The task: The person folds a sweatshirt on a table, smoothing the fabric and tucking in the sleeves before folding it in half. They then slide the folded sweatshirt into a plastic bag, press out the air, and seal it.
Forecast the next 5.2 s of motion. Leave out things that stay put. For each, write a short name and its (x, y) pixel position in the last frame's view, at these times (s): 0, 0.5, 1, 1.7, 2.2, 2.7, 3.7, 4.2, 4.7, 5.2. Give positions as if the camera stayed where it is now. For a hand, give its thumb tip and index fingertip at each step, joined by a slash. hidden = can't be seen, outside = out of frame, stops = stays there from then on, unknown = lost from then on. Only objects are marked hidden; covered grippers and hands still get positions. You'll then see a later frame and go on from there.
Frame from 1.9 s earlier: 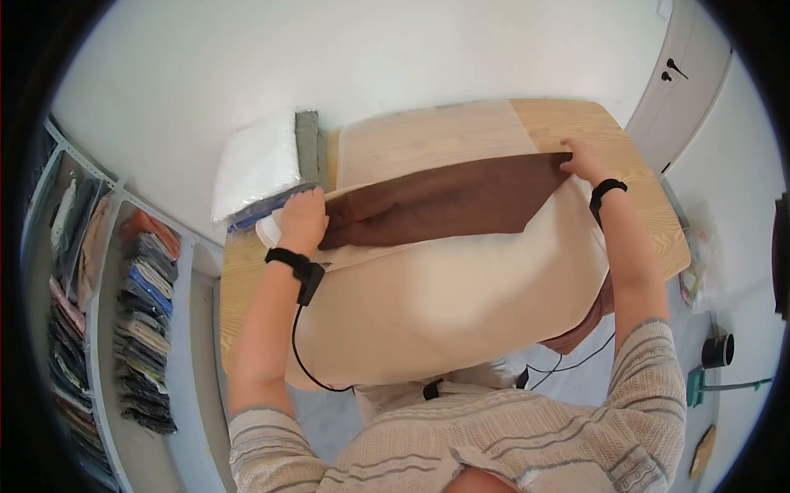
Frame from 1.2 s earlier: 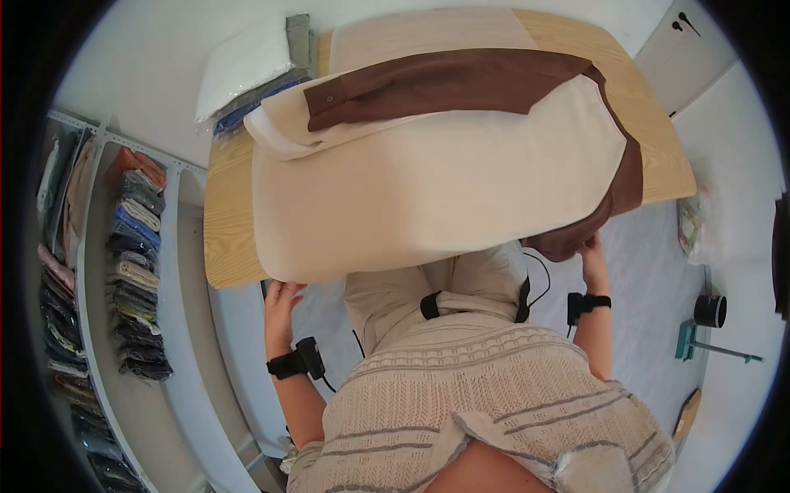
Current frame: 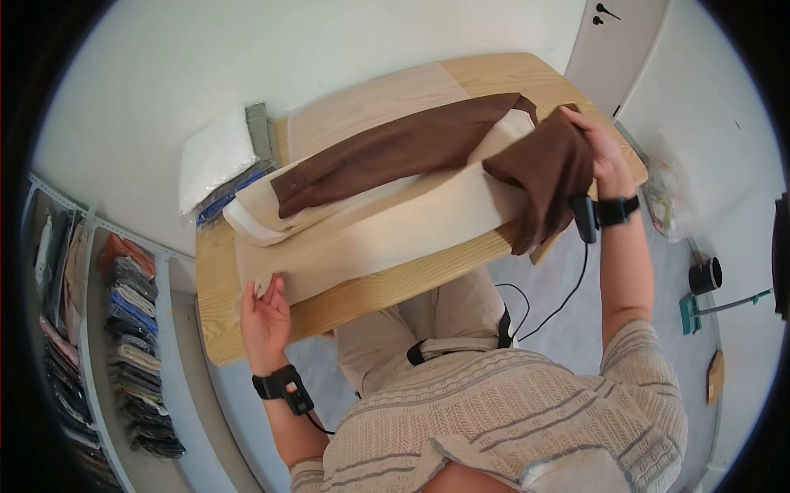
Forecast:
cream sweatshirt with brown sleeves: (407, 197) (392, 188) (377, 198) (364, 200) (388, 191) (416, 182) (456, 166) (467, 162) (454, 170) (432, 175)
left hand: (249, 282)/(262, 271) (252, 280)/(257, 269) (272, 273)/(260, 258) (260, 258)/(254, 248) (279, 240)/(274, 230) (348, 289)/(329, 245) (432, 214)/(437, 186) (350, 141)/(350, 124) (397, 172)/(395, 141) (354, 115)/(358, 116)
right hand: (566, 110)/(554, 113) (560, 166)/(558, 160) (395, 211)/(390, 199) (373, 197)/(377, 190) (373, 215)/(372, 200) (543, 203)/(549, 197) (574, 155)/(564, 152) (583, 160)/(574, 166) (571, 170)/(573, 170) (568, 175)/(579, 172)

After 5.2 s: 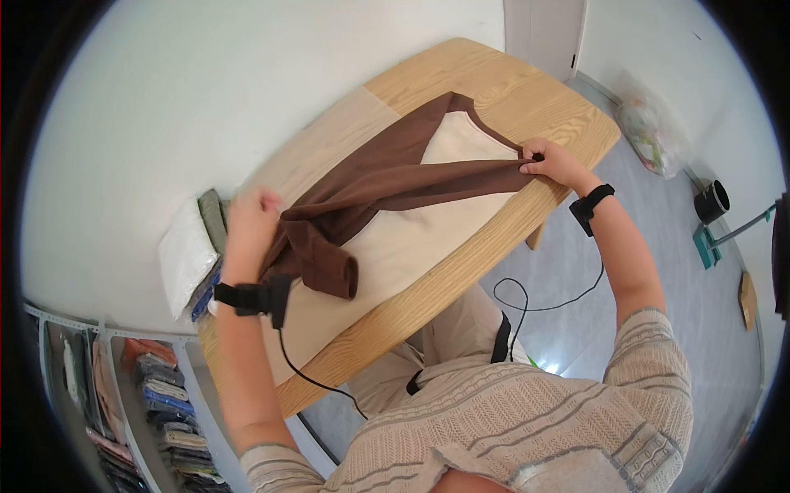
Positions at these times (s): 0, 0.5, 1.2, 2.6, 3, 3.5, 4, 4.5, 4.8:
cream sweatshirt with brown sleeves: (377, 222) (377, 218) (367, 220) (391, 212) (377, 217) (366, 235) (356, 244) (376, 232) (391, 221)
left hand: (271, 202)/(276, 200) (329, 228)/(311, 237) (174, 133)/(176, 118) (199, 136)/(196, 136) (217, 183)/(202, 168) (270, 362)/(270, 353) (268, 367)/(270, 362) (394, 196)/(396, 191) (410, 194)/(410, 194)
right hand: (523, 171)/(534, 163) (524, 171)/(534, 164) (525, 168)/(537, 162) (531, 157)/(537, 159) (530, 162)/(541, 159) (539, 167)/(533, 158) (537, 167)/(540, 158) (516, 185)/(498, 165) (512, 181)/(502, 166)

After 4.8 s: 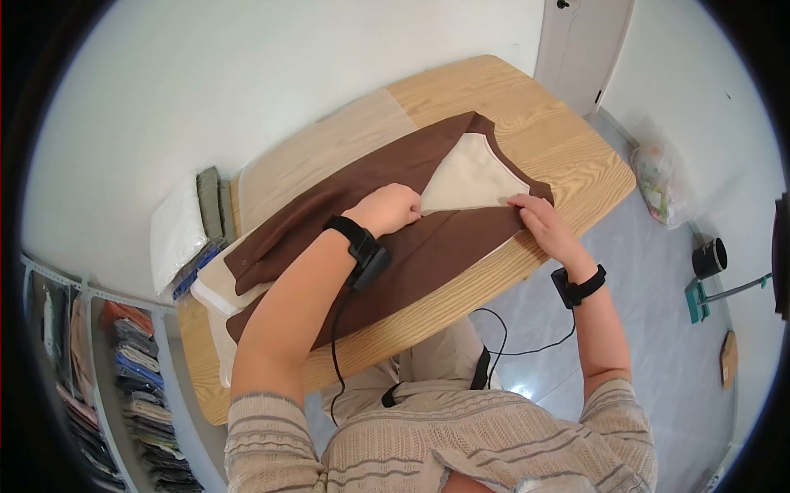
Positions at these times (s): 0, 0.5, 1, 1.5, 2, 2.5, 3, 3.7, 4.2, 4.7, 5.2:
cream sweatshirt with brown sleeves: (389, 240) (394, 228) (338, 259) (320, 290) (292, 327) (343, 293) (293, 328) (295, 327) (306, 320) (350, 292) (375, 272)
left hand: (413, 215)/(413, 215) (382, 202)/(378, 196) (269, 344)/(259, 321) (274, 383)/(254, 355) (234, 371)/(221, 343) (232, 300)/(228, 290) (211, 364)/(195, 351) (216, 367)/(226, 362) (199, 366)/(211, 348) (269, 262)/(307, 268) (320, 330)/(320, 293)
right hand: (520, 221)/(512, 204) (518, 226)/(519, 216) (511, 217)/(508, 205) (504, 232)/(507, 223) (418, 263)/(410, 237) (295, 378)/(278, 351) (285, 368)/(267, 347) (279, 376)/(257, 339) (270, 356)/(268, 320) (299, 302)/(283, 297) (339, 301)/(327, 293)

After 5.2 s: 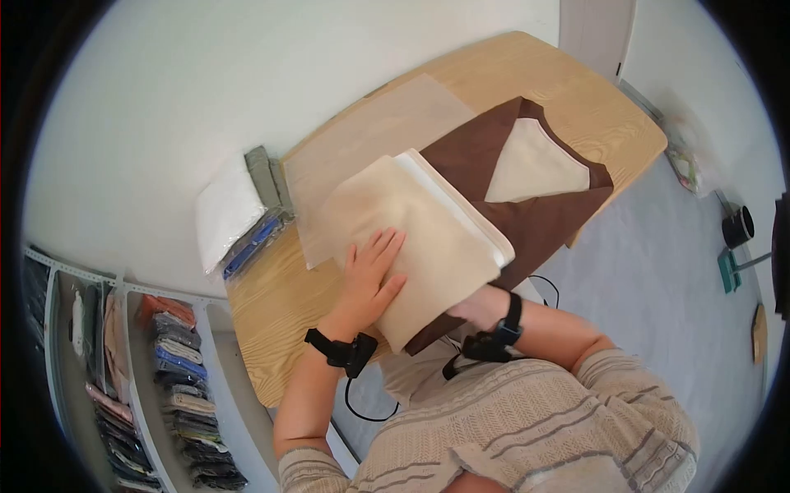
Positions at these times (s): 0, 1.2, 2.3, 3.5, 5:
cream sweatshirt with brown sleeves: (463, 216) (466, 224) (498, 207) (523, 228) (535, 163)
left hand: (406, 279)/(404, 243) (363, 221)/(354, 208) (422, 210)/(413, 189) (420, 235)/(439, 200) (467, 162)/(460, 160)
right hand: (432, 243)/(414, 239) (514, 246)/(507, 227) (574, 209)/(582, 202) (585, 252)/(575, 239) (603, 175)/(600, 178)

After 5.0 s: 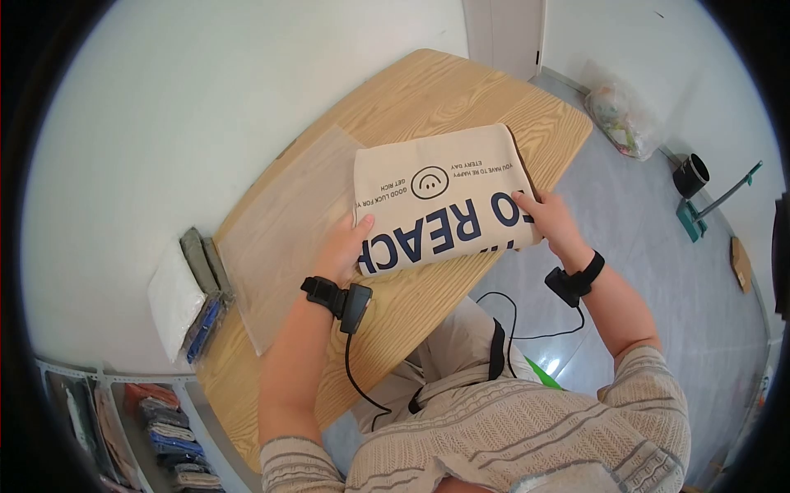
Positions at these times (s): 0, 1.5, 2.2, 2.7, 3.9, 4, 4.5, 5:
cream sweatshirt with brown sleeves: (442, 200) (357, 335) (365, 339) (403, 315) (366, 324) (367, 323) (377, 317) (365, 316)
left hand: (372, 217)/(369, 213) (296, 397)/(303, 376) (332, 419)/(328, 384) (429, 413)/(433, 381) (310, 353)/(278, 326) (308, 354)/(284, 330) (382, 379)/(383, 340) (435, 329)/(401, 294)
right hand: (516, 194)/(518, 194) (481, 300)/(445, 305) (464, 327)/(467, 297) (458, 300)/(447, 269) (448, 269)/(445, 251) (455, 274)/(454, 256) (442, 311)/(440, 303) (430, 326)/(420, 312)

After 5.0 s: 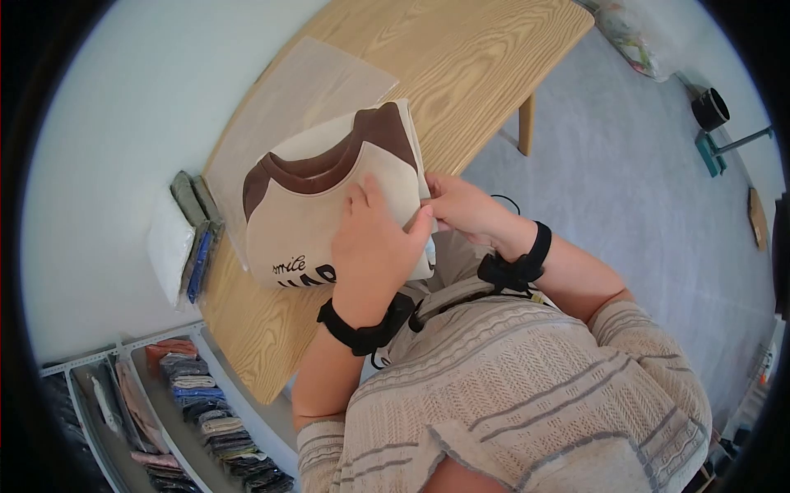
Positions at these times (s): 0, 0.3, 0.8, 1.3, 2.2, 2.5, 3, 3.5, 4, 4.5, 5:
cream sweatshirt with brown sleeves: (331, 207) (330, 206) (324, 199) (325, 204) (338, 209) (331, 209) (330, 202) (333, 199) (348, 198) (347, 199) (354, 189)
left hand: (412, 215)/(368, 176) (402, 194)/(368, 180) (383, 166)/(368, 165) (386, 190)/(371, 166) (268, 194)/(265, 173) (260, 171)/(257, 163) (259, 136)/(268, 141) (254, 127)/(270, 131) (284, 203)/(288, 201) (280, 231)/(299, 219) (292, 227)/(301, 218)
right hand: (408, 213)/(399, 199) (400, 226)/(389, 200) (396, 258)/(382, 234) (409, 264)/(400, 230) (424, 180)/(429, 174) (393, 172)/(403, 134) (405, 151)/(412, 138) (408, 154)/(415, 141) (422, 102)/(429, 94) (410, 127)/(404, 140) (414, 108)/(408, 124)

